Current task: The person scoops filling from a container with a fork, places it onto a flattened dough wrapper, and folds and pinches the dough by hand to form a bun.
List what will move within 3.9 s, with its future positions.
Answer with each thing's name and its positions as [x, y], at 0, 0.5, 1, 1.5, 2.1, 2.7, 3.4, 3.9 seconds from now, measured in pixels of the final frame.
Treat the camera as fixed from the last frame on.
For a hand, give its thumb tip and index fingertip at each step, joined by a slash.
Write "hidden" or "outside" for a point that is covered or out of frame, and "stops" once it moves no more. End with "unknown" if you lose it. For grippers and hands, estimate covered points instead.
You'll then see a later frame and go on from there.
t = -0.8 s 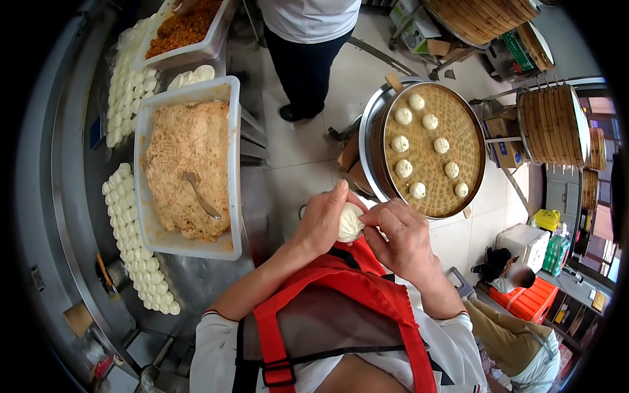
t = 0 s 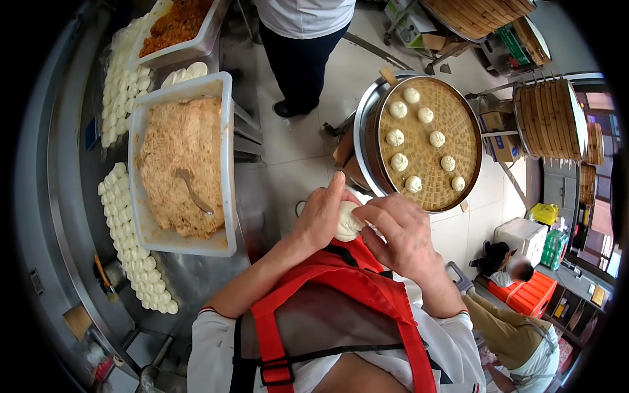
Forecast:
white pleated dough bun: [347, 221] [349, 226] [349, 239] [356, 241] [365, 243] [365, 242] [358, 241] [354, 244]
left hand: [336, 171]/[359, 208] [338, 176]/[359, 217] [332, 182]/[361, 227] [340, 191]/[364, 226] [355, 190]/[377, 215] [357, 189]/[379, 217] [350, 190]/[369, 210] [348, 194]/[368, 219]
right hand: [365, 227]/[364, 216] [368, 234]/[369, 220] [369, 250]/[372, 238] [361, 268]/[363, 259] [384, 251]/[394, 247] [380, 249]/[390, 246] [380, 246]/[385, 243] [369, 255]/[376, 243]

